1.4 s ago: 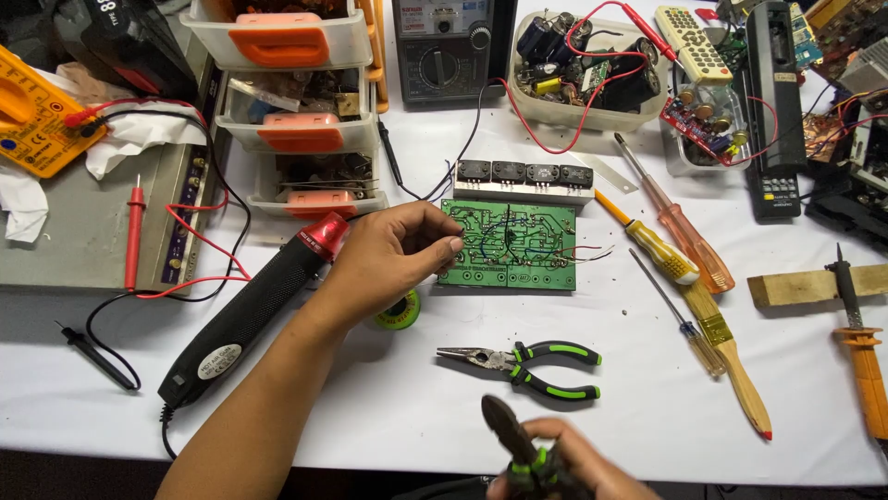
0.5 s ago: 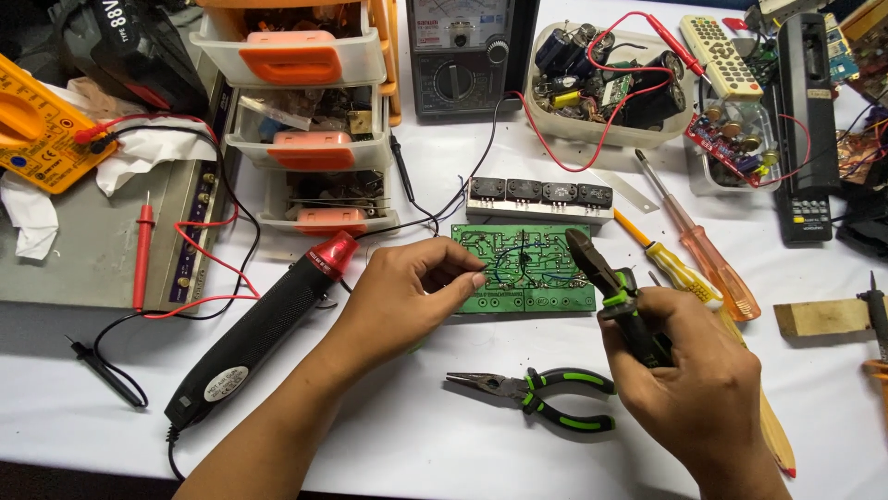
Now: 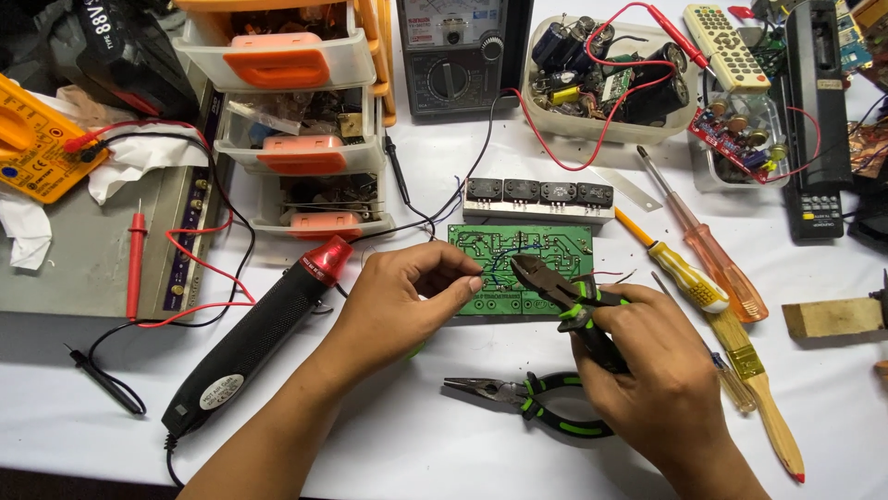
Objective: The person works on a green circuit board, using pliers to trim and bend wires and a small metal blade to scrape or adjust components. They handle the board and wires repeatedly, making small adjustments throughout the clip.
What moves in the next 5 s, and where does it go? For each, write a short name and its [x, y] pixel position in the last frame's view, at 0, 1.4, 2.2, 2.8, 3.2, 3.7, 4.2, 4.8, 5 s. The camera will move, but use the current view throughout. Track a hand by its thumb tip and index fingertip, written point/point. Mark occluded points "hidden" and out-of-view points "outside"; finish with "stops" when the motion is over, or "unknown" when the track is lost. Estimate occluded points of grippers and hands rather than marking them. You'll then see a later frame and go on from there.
green and black diagonal cutters: [579, 308] [554, 315] stops
right hand: [581, 334]/[590, 320] [570, 338]/[570, 331] stops

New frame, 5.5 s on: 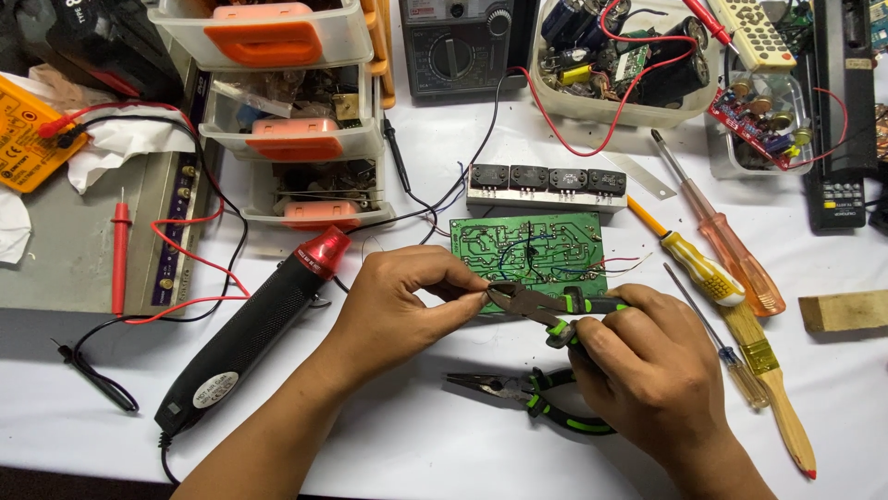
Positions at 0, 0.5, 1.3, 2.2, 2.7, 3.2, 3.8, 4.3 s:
left hand: [482, 294]/[483, 293] [482, 295]/[483, 293] [478, 296]/[479, 295] [479, 296]/[480, 296] [479, 295]/[480, 297] [483, 295]/[484, 292] [500, 303]/[493, 289] [502, 293]/[472, 298]
right hand: [580, 331]/[585, 331] [575, 334]/[584, 333] [578, 332]/[582, 331] [576, 332]/[584, 331] [580, 329]/[585, 333] [584, 329]/[589, 338] [564, 354]/[574, 345] [554, 360]/[561, 346]

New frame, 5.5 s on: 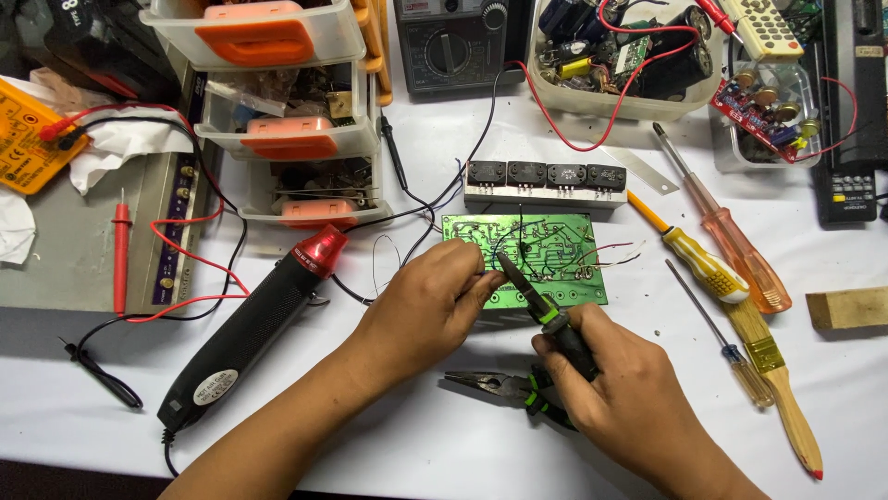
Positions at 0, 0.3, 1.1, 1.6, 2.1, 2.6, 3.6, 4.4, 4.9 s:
green and black diagonal cutters: [554, 318] [562, 311] [559, 309] [558, 311] [558, 313] [550, 325] [595, 305] [561, 385] [557, 369]
left hand: [500, 279]/[464, 292] [498, 281]/[470, 289] [490, 284]/[473, 294] [488, 285]/[473, 295] [506, 305]/[474, 299] [509, 302]/[464, 301] [487, 278]/[484, 285] [469, 263]/[473, 264] [469, 263]/[472, 262]
right hand: [545, 350]/[564, 342] [556, 343]/[578, 339] [563, 343]/[573, 331] [569, 341]/[572, 330] [571, 346]/[573, 336] [563, 358]/[570, 351] [586, 332]/[612, 335] [556, 411]/[591, 402] [578, 375]/[593, 343]

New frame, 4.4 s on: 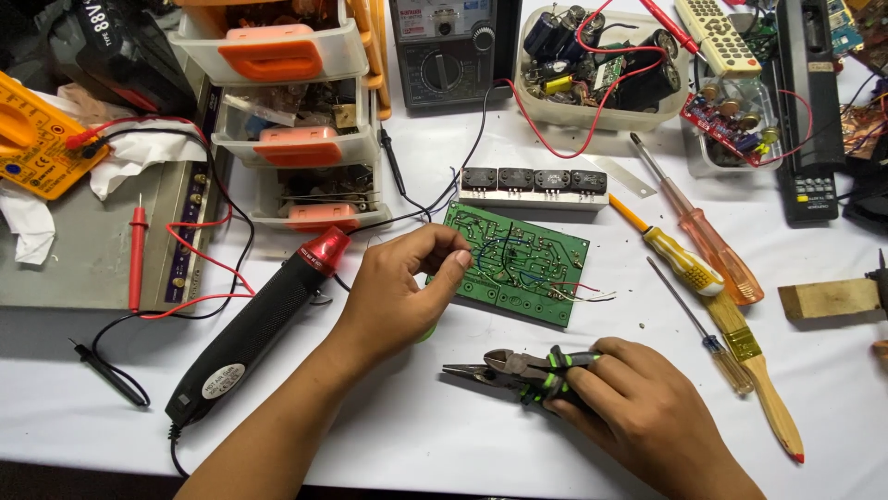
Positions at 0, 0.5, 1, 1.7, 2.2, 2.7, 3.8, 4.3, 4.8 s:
green circuit board: [513, 264] [512, 265] [510, 260] [519, 249] [532, 247] [541, 239] stops
left hand: [463, 257]/[468, 259] [464, 257]/[466, 258] [453, 247]/[456, 245] [468, 240]/[468, 240] [492, 247]/[486, 247] [496, 241]/[488, 242] [495, 241]/[497, 235] stops
right hand: [548, 398]/[580, 389] [567, 361]/[580, 330] [524, 315]/[522, 204] [549, 307]/[532, 189] [571, 298]/[546, 203] [580, 292]/[571, 188] [573, 275]/[576, 205] [574, 249]/[575, 237] [585, 325]/[578, 301]

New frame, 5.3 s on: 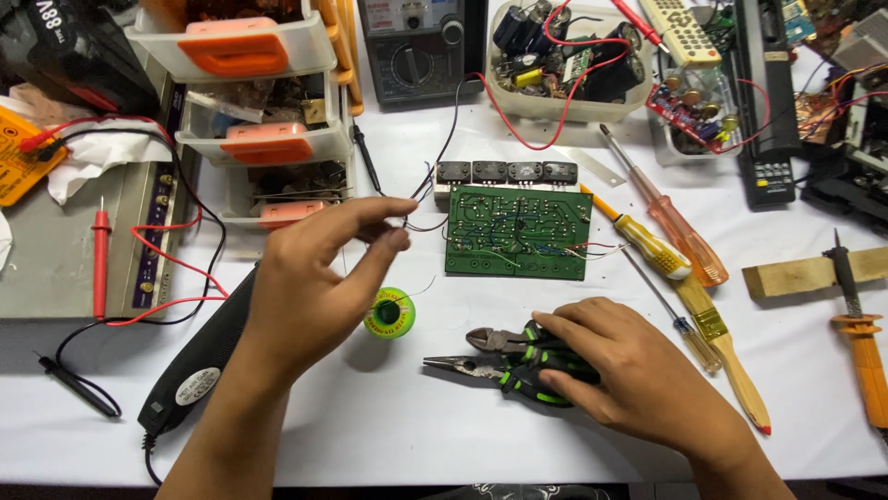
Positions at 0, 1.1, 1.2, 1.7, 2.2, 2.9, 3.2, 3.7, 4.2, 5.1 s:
green and black diagonal cutters: [534, 344] [507, 286] stops
small metal blade: [597, 168] hidden hidden [598, 151] [607, 150] [483, 233] stops
green solder spool: [390, 312] [372, 341] [372, 340] [350, 317] stops
left hand: [404, 235]/[410, 205] [390, 357]/[405, 307] [392, 355]/[405, 304] [412, 282]/[417, 246] [477, 241]/[477, 235] [480, 246]/[486, 236] stops
right hand: [542, 372]/[535, 318] [601, 169]/[611, 176] [604, 168]/[606, 176] [610, 166]/[614, 165] [615, 194]/[622, 174] [510, 246]/[508, 235] [508, 251]/[510, 240] [506, 245]/[507, 238] stops

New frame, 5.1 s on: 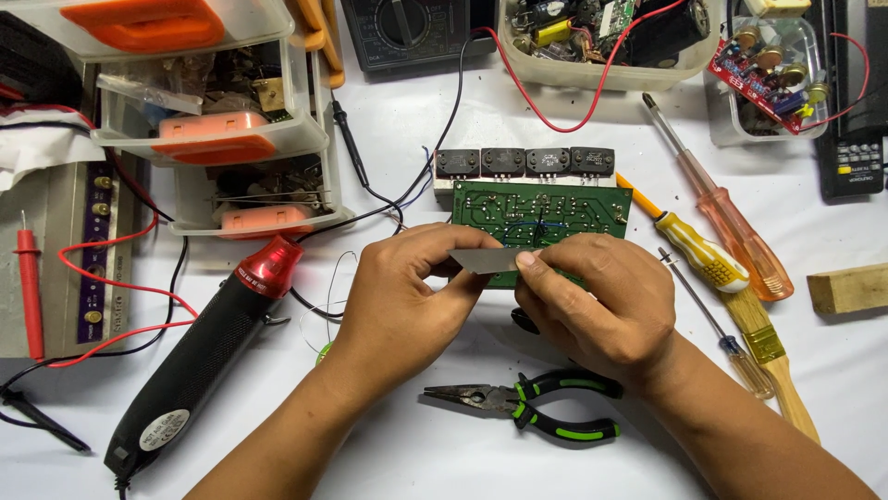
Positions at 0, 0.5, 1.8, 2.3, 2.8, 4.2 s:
small metal blade: [490, 260] [497, 249] [509, 241] [508, 238] [506, 233] [511, 242]
left hand: [489, 265]/[502, 261] [491, 256]/[501, 256] [477, 256]/[485, 257] [477, 252]/[486, 248] [479, 249]/[486, 251] [489, 252]/[493, 244]

